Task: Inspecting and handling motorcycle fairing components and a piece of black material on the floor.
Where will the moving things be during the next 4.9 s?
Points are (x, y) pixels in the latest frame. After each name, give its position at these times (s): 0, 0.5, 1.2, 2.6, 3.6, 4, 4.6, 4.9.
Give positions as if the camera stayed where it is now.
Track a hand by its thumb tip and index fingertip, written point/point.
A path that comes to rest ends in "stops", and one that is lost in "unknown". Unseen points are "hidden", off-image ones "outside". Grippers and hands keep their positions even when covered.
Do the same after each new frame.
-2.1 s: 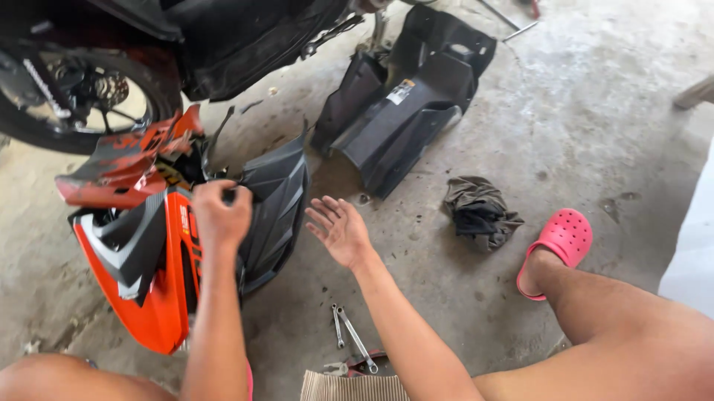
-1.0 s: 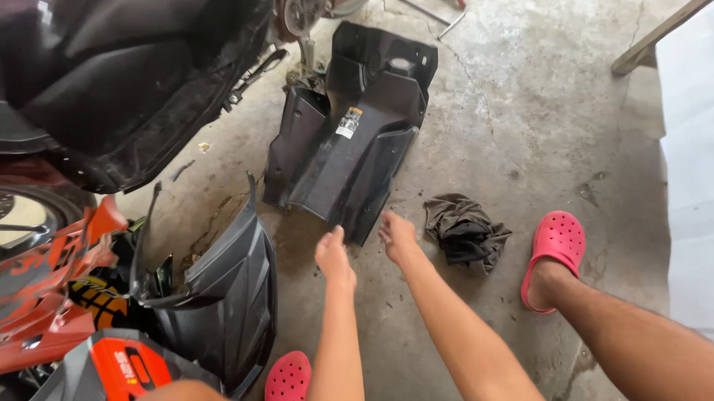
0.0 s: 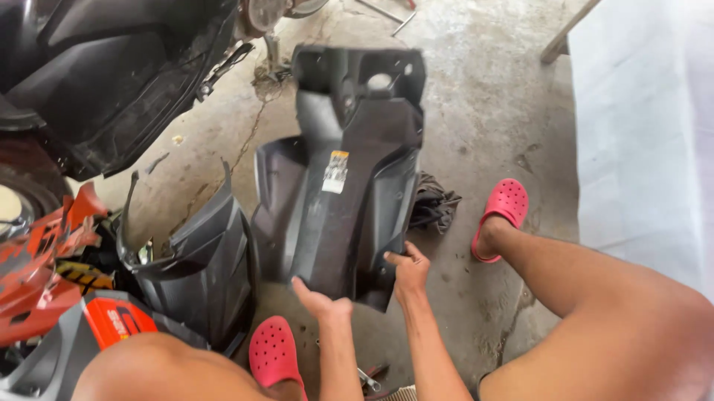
black plastic inner fairing panel: (340, 173) (313, 183) (358, 200) (375, 186) stops
black cloth: (426, 209) (426, 209) (467, 251) (373, 229) (323, 221) (351, 225) (359, 212) (352, 196)
olive-gray rag: (436, 202) (436, 202) (464, 271) (442, 313) stops
left hand: (280, 265)/(304, 265) (276, 302)/(288, 283) (297, 261)/(307, 278) (375, 243)/(376, 249) (309, 215)/(296, 214) (354, 225)/(354, 219) (350, 227)/(346, 210) (350, 202)/(350, 196)
right hand: (387, 255)/(395, 242) (422, 229)/(433, 198) (469, 240)/(479, 240) (399, 233)/(388, 216) (524, 232)/(524, 242) (432, 205)/(425, 194) (372, 188)/(370, 180) (360, 219)/(359, 180)

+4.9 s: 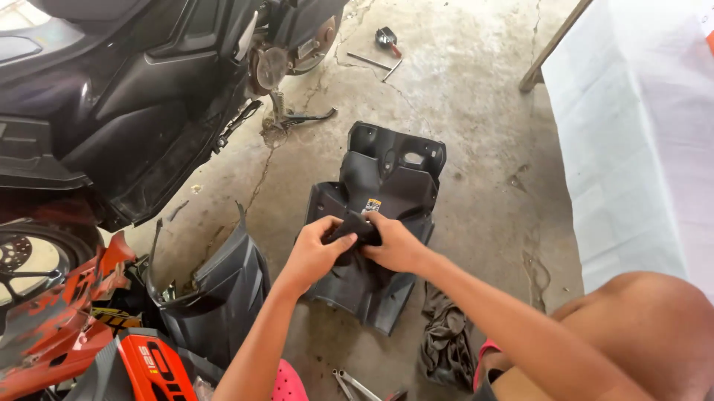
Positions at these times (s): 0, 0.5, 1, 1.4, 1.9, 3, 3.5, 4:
black cloth: (353, 232) (332, 220) (340, 249) (355, 232) (351, 264) (350, 258) (357, 289) (357, 289)
olive-gray rag: (446, 338) (446, 338) (446, 338) (446, 338) (446, 338) (446, 338) (443, 339) outside
left hand: (351, 237)/(351, 232) (323, 233)/(323, 200) (329, 240)/(335, 219) (329, 219)/(327, 228) (341, 234)/(336, 238) (317, 253)/(303, 216) (333, 269)/(333, 248) (334, 266)/(337, 249)
right hand: (360, 253)/(359, 219) (343, 233)/(335, 210) (363, 247)/(354, 242) (381, 200)/(385, 177) (356, 254)/(350, 246) (394, 232)/(385, 215) (443, 358)/(427, 336) (427, 394)/(428, 388)

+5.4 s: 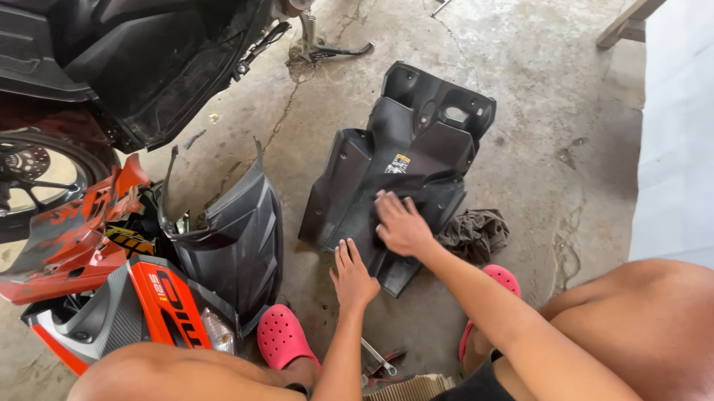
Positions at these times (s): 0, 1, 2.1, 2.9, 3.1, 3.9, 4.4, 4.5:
black cloth: (393, 198) (329, 207) (347, 154) (380, 149) (364, 191) (352, 225) (416, 184) (405, 216)
left hand: (366, 280)/(349, 243) (375, 278)/(350, 249) (376, 279)/(348, 242) (374, 283)/(343, 246) (380, 279)/(339, 246) (332, 221)/(341, 227) (366, 262)/(348, 237) (361, 261)/(346, 235)
right hand: (379, 228)/(380, 200) (314, 242)/(329, 222) (362, 157)/(356, 156) (378, 184)/(377, 162) (360, 219)/(352, 207) (351, 233)/(345, 225) (416, 212)/(417, 206) (401, 232)/(403, 228)

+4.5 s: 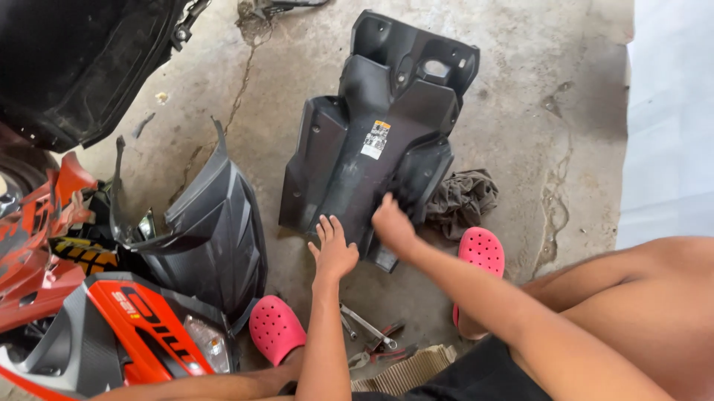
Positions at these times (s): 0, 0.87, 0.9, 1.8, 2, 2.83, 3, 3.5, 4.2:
black cloth: (393, 196) (379, 226) (377, 230) (377, 225) (408, 159) (403, 153) (414, 147) (434, 152) (425, 165)
left hand: (350, 246)/(331, 220) (347, 249)/(328, 220) (347, 250)/(328, 220) (349, 247)/(327, 218) (352, 245)/(327, 216) (360, 248)/(323, 212) (359, 248)/(322, 212) (358, 250)/(320, 213) (339, 234)/(313, 254)
right hand: (388, 211)/(390, 206) (378, 239)/(378, 235) (378, 241)/(378, 238) (383, 222)/(384, 218) (413, 167)/(412, 154) (413, 158)/(421, 160) (417, 146)/(429, 150) (449, 161)/(463, 158) (409, 182)/(412, 168)

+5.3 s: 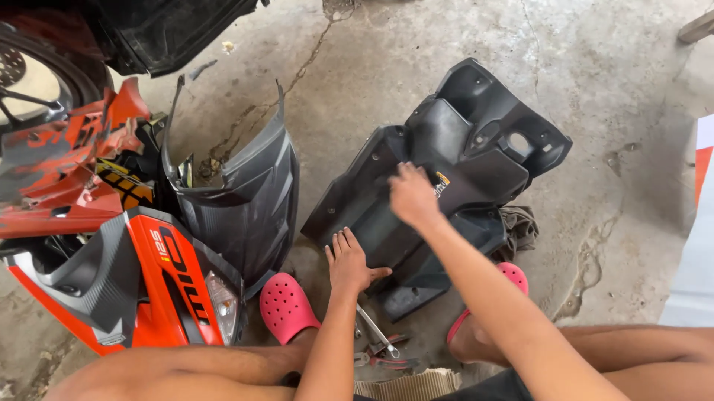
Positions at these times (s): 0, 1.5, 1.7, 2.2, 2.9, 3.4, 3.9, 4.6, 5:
black cloth: (402, 173) (383, 159) (347, 189) (402, 134) (474, 136) (478, 121) (454, 72) (551, 132) (537, 181)
left hand: (391, 272)/(346, 231) (391, 274)/(347, 227) (394, 271)/(349, 227) (397, 278)/(352, 229) (396, 278)/(354, 228) (395, 277)/(354, 229) (388, 277)/(349, 226) (396, 273)/(355, 224) (402, 270)/(360, 224)
right hand: (392, 184)/(389, 182) (377, 161)/(379, 156) (348, 198)/(350, 197) (401, 141)/(402, 134) (475, 148)/(475, 140) (477, 133)/(479, 125) (456, 80)/(457, 83) (548, 155)/(542, 139) (533, 182)/(534, 172)

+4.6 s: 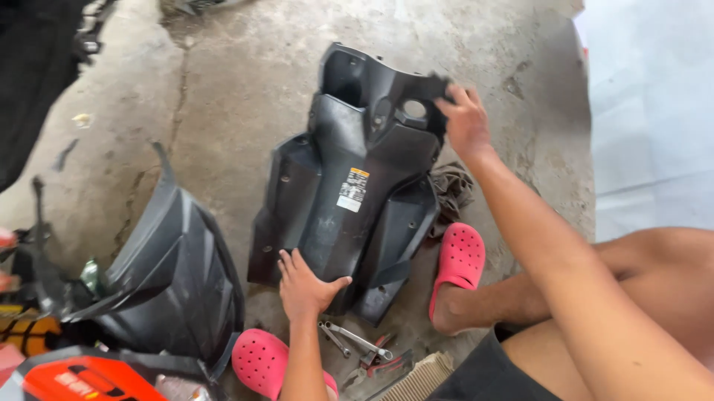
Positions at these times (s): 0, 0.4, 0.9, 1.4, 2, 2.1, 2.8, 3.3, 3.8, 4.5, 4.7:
black cloth: (440, 91) (451, 138) (389, 177) (321, 175) (311, 145) (315, 159) (323, 231) (324, 256) (327, 224) (361, 170) (358, 200)
right hand: (446, 114)/(435, 101) (447, 140)/(445, 131) (390, 185)/(379, 181) (337, 199)/(330, 178) (321, 161)/(328, 162) (315, 183)/(332, 170) (337, 235)/(337, 225) (332, 236)/(317, 242) (332, 232)/(324, 225) (359, 196)/(358, 167) (336, 234)/(358, 201)

